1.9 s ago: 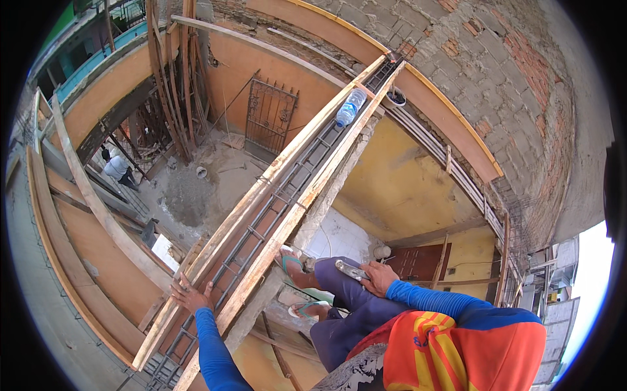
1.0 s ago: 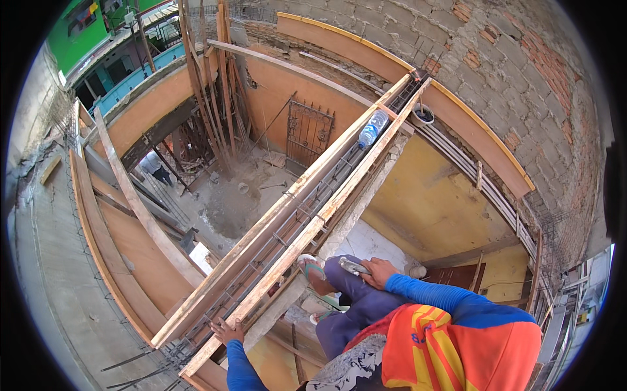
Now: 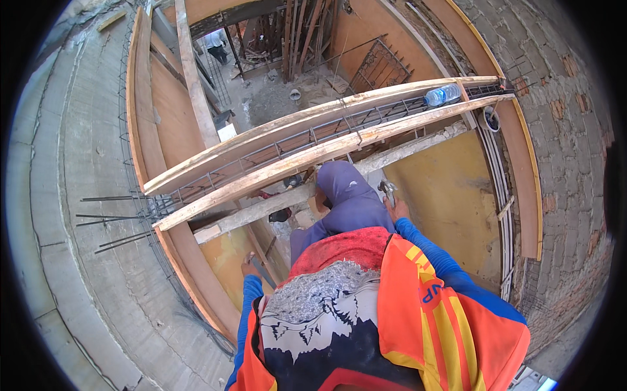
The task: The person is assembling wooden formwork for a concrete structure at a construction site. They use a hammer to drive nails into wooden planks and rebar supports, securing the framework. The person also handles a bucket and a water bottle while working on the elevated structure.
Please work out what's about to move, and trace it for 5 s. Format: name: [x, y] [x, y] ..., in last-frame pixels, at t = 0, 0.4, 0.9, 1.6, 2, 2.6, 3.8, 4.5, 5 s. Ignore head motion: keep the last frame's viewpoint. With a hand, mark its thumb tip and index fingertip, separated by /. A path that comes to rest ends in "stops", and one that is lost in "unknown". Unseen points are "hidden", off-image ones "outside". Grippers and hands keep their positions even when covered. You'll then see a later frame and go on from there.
claw hammer with wooden handle: [389, 194] [390, 196] [383, 192] [347, 194] [346, 194] [356, 200] [360, 192] [332, 178] [312, 178]
left hand: [253, 252]/[254, 252] [254, 252]/[253, 252] [257, 256]/[254, 258] [261, 261]/[256, 260] [257, 259]/[257, 259] [254, 259]/[255, 258] [312, 291]/[308, 285] [328, 278]/[328, 276] [322, 277]/[321, 275]
right hand: [383, 199]/[392, 200] [386, 202]/[392, 203] [381, 196]/[389, 199] [351, 202]/[359, 195] [349, 203]/[356, 196] [357, 209]/[364, 202] [356, 199]/[365, 191] [332, 189]/[339, 173] [316, 189]/[319, 172]

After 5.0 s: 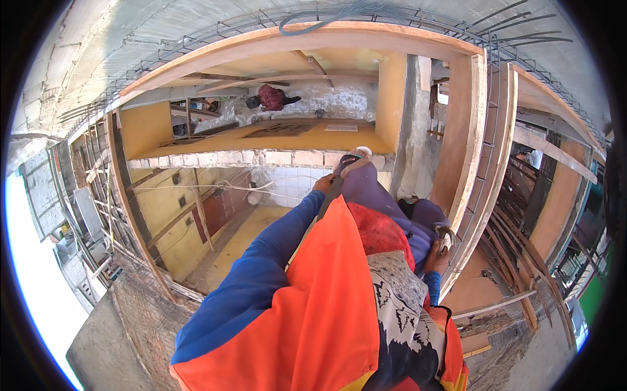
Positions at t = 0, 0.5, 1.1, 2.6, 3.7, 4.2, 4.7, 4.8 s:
claw hammer with wooden handle: [444, 239] [443, 230] [445, 224] [462, 151] [426, 107] [401, 125] [370, 198] [367, 201]
left hand: [340, 184]/[339, 180] [338, 176]/[335, 174] [339, 157]/[336, 155] [355, 191]/[353, 189] [342, 196]/[340, 194] [355, 208]/[353, 206] [366, 194]/[359, 191] [362, 196]/[360, 197]
right hand: [437, 241]/[442, 244] [436, 234]/[443, 237] [439, 229]/[443, 231] [459, 158]/[464, 160] [425, 118]/[431, 113] [406, 137]/[412, 123] [377, 211]/[381, 203] [377, 209]/[378, 199]

